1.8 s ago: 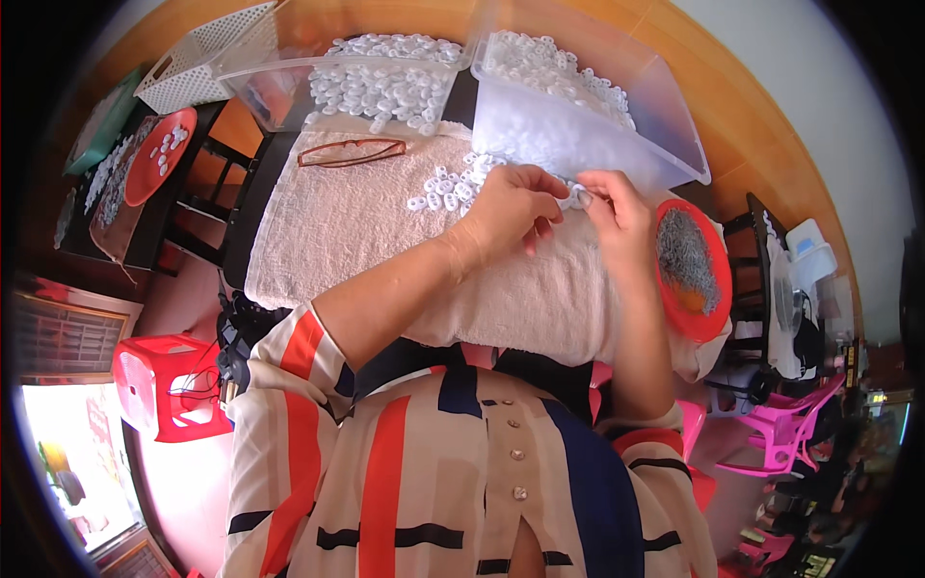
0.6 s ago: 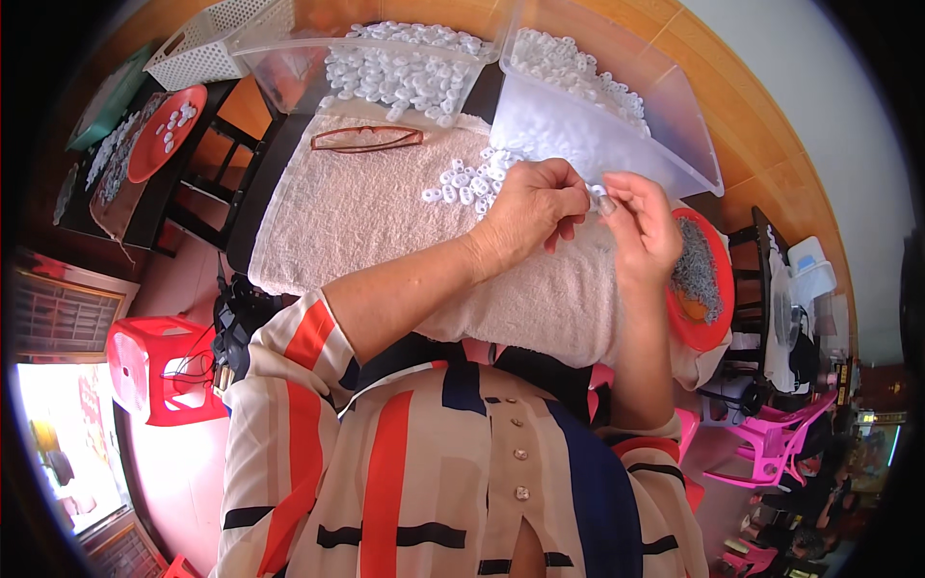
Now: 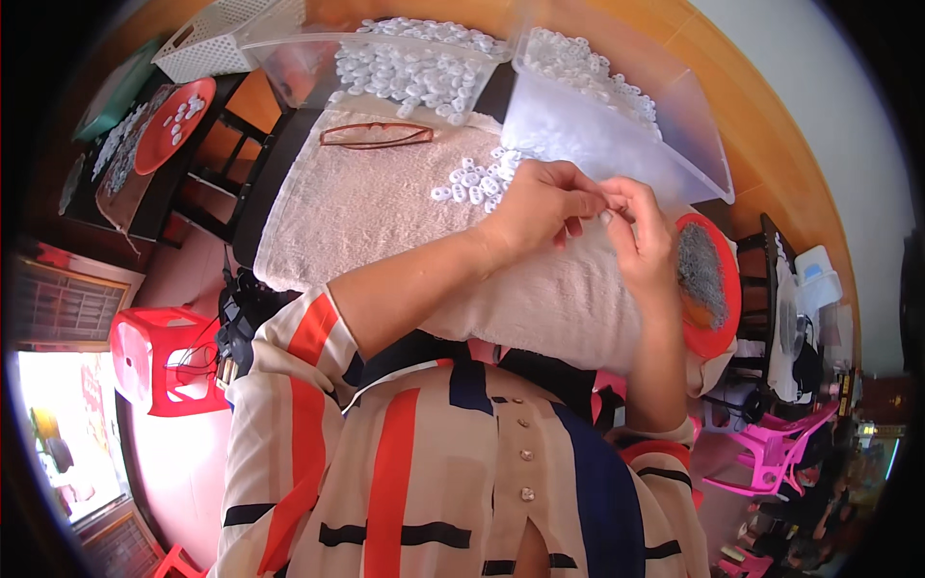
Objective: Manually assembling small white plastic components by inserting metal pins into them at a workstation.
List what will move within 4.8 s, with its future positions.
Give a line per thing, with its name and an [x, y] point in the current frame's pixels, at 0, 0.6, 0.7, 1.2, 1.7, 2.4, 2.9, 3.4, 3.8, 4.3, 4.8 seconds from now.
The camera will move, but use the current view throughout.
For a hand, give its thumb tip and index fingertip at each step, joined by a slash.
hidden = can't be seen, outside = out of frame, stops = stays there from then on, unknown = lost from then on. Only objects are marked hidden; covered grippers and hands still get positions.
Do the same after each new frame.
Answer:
small white plastic component: [604, 212] hidden hidden hidden [578, 182] [578, 182] [567, 163] [527, 126] [540, 130] [568, 149] [570, 153]
thin metal needle tool: hidden hidden hidden hidden hidden hidden [548, 222] [562, 204] [572, 191] [584, 176] [579, 179]
left hand: [598, 205]/[594, 204] [598, 202]/[594, 202] [594, 212]/[591, 212] [579, 222]/[584, 219] [573, 173]/[578, 180] [571, 178]/[579, 184] [561, 158]/[567, 164] [519, 124]/[528, 132] [530, 128]/[532, 133] [558, 139]/[565, 147] [560, 144]/[568, 151]
right hand: [615, 213]/[611, 185] [620, 220]/[618, 207] [612, 226]/[610, 215] [691, 186]/[690, 184] [663, 165]/[664, 159] [603, 286]/[596, 258] [564, 235]/[566, 209] [516, 224]/[520, 200] [521, 225]/[533, 205] [594, 201]/[590, 195] [584, 197]/[582, 192]

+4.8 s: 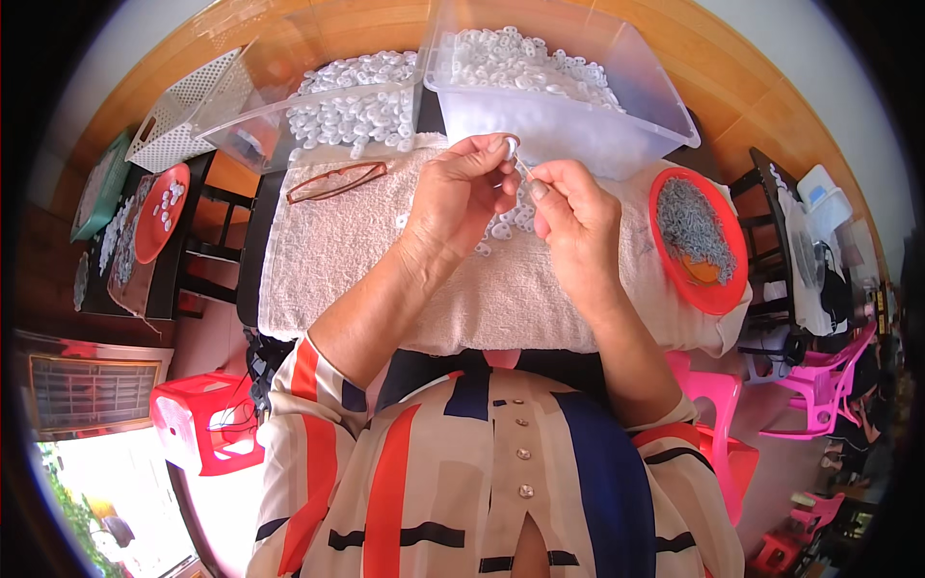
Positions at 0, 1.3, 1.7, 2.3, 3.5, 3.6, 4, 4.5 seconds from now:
small white plastic component: [512, 146] [528, 165] [537, 176] [536, 185] [548, 201] [546, 199] [544, 194] [535, 221]
thin metal needle tool: [525, 169] [550, 169] [546, 177] hidden hidden hidden hidden hidden
left hand: [497, 140]/[510, 144] [516, 157]/[526, 163] [523, 165]/[529, 173] [528, 176]/[532, 184] [542, 197]/[547, 200] [542, 196]/[545, 199] [538, 191]/[539, 194] [541, 202]/[538, 204]
right hand: [534, 186]/[532, 181] [568, 191]/[568, 180] [575, 186]/[567, 173] [567, 195]/[561, 189] [668, 164]/[669, 166] [663, 161]/[668, 161] [576, 207]/[579, 198] [580, 213]/[583, 214]

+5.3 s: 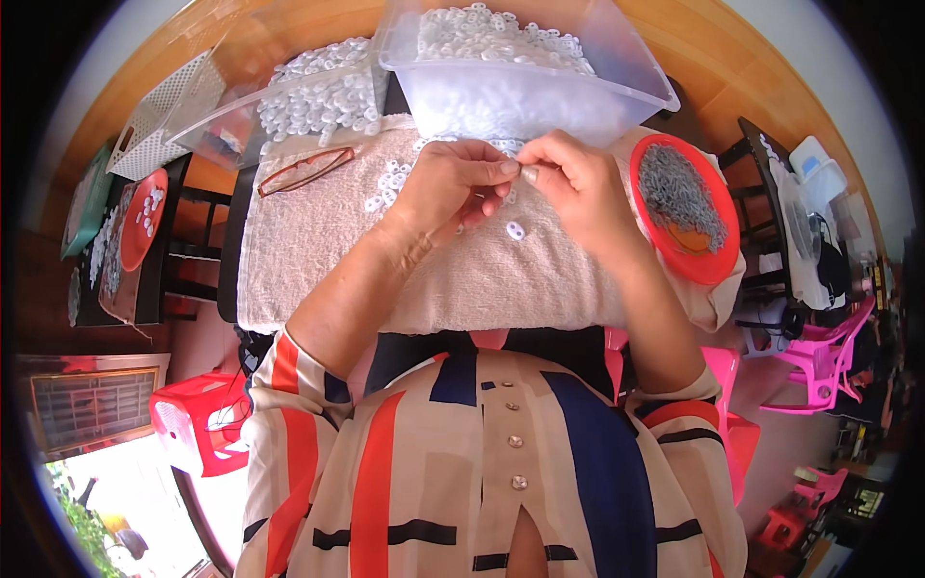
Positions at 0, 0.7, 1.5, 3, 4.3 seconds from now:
small metal pin: [520, 166] [510, 158] [498, 149] [518, 159] [513, 150]
left hand: [512, 162]/[509, 176] [494, 148]/[492, 154] [492, 144]/[492, 153] [507, 155]/[509, 159] [502, 153]/[503, 159]
right hand: [536, 169]/[531, 162] [529, 170]/[528, 166] [503, 158]/[502, 150] [527, 162]/[516, 149] [525, 146]/[523, 142]

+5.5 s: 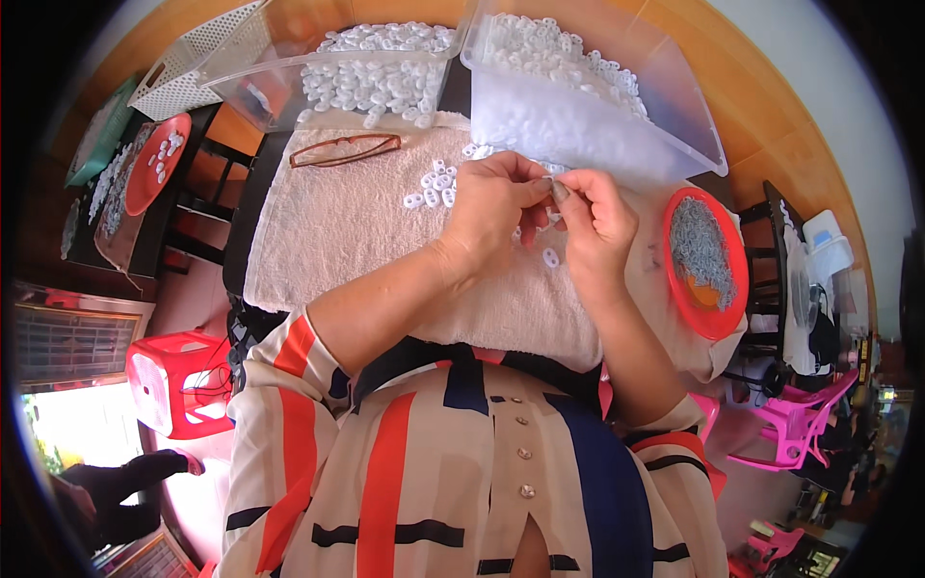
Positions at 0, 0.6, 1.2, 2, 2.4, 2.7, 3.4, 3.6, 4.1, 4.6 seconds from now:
small white plastic component: [551, 257] [551, 257] [551, 257] [551, 257] [553, 253] [597, 202] [577, 194] [577, 193] [590, 196] [586, 210]
small metal pin: [552, 184] [560, 180] [556, 190] [557, 179] [560, 183] [563, 186] [569, 194] [570, 193] hidden hidden
left hand: [549, 183]/[546, 185] [551, 178]/[546, 181] [549, 188]/[545, 195] [548, 175]/[543, 183] [548, 176]/[544, 181] [559, 184]/[553, 190] [562, 188]/[557, 196] [563, 189]/[559, 197] [580, 193]/[581, 193] [584, 220]/[592, 209]
right hand: [562, 190]/[562, 187] [574, 181]/[575, 179] [564, 187]/[561, 197] [565, 185]/[566, 197] [563, 260]/[563, 253] [602, 201]/[592, 203] [589, 191]/[580, 187] [588, 193]/[578, 188] [603, 195]/[586, 196] [595, 202]/[579, 216]

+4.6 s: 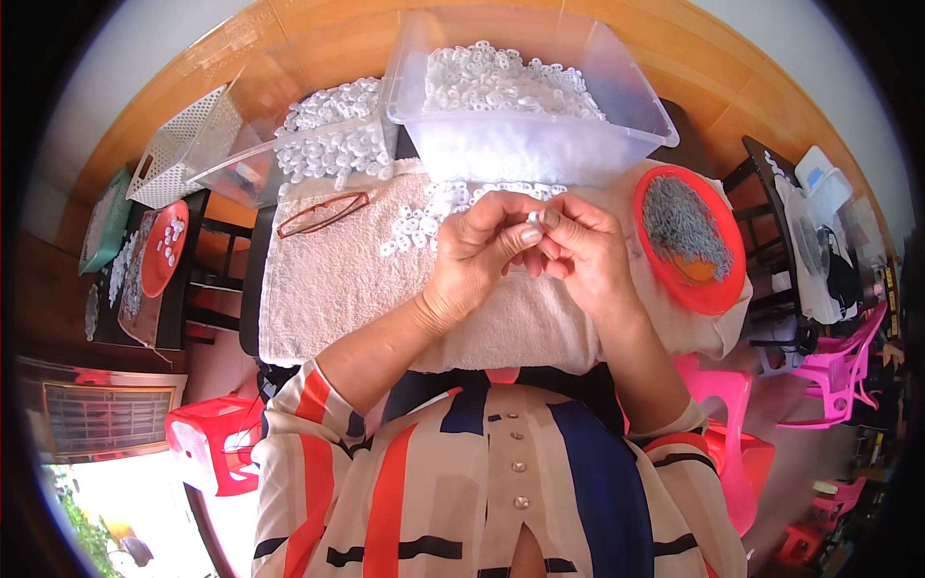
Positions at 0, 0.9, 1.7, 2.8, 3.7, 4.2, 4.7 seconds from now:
left hand: [538, 228]/[544, 215] [533, 224]/[537, 217] [526, 215]/[522, 217] [522, 217]/[525, 220] [522, 226]/[522, 234] [528, 222]/[530, 226] [535, 221]/[530, 219]
right hand: [547, 207]/[536, 225] [545, 212]/[530, 230] [547, 202]/[541, 222] [542, 210]/[538, 199] [538, 215]/[530, 211] [548, 208]/[538, 201] [552, 213]/[543, 199]

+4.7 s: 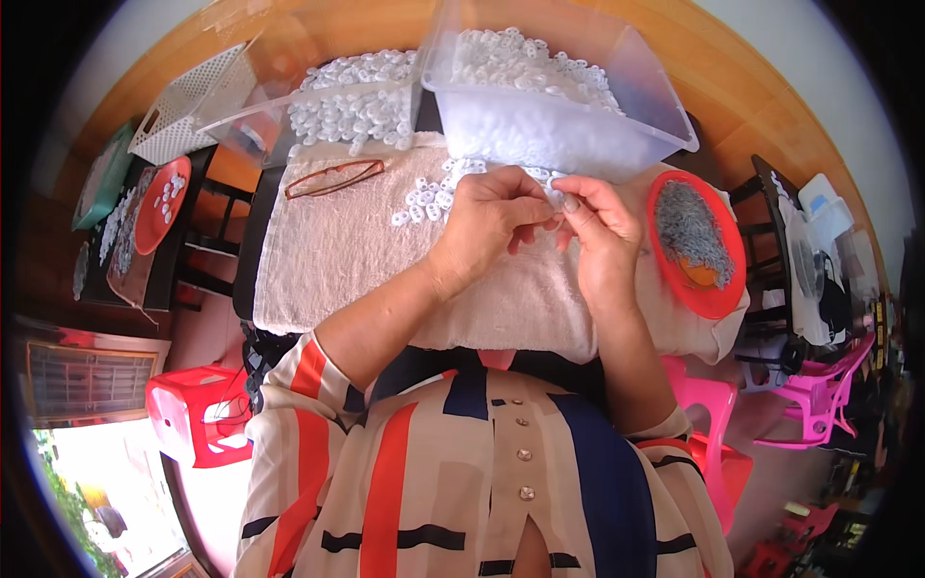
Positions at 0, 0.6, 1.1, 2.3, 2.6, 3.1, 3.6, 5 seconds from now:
small white plastic component: [556, 198] [534, 181] [541, 197] [555, 209] [557, 204] hidden hidden hidden
left hand: [551, 205]/[544, 203] [509, 181]/[509, 188] [534, 195]/[535, 203] [566, 224]/[568, 209] [564, 220]/[567, 207] [352, 16]/[345, 10] [531, 208]/[533, 205] [546, 212]/[549, 199]
right hand: [568, 200]/[559, 185] [530, 196]/[528, 178] [548, 200]/[544, 190] [572, 206]/[578, 192] [578, 204]/[583, 187] [606, 190]/[598, 187] [648, 231]/[642, 222] [601, 214]/[600, 207]

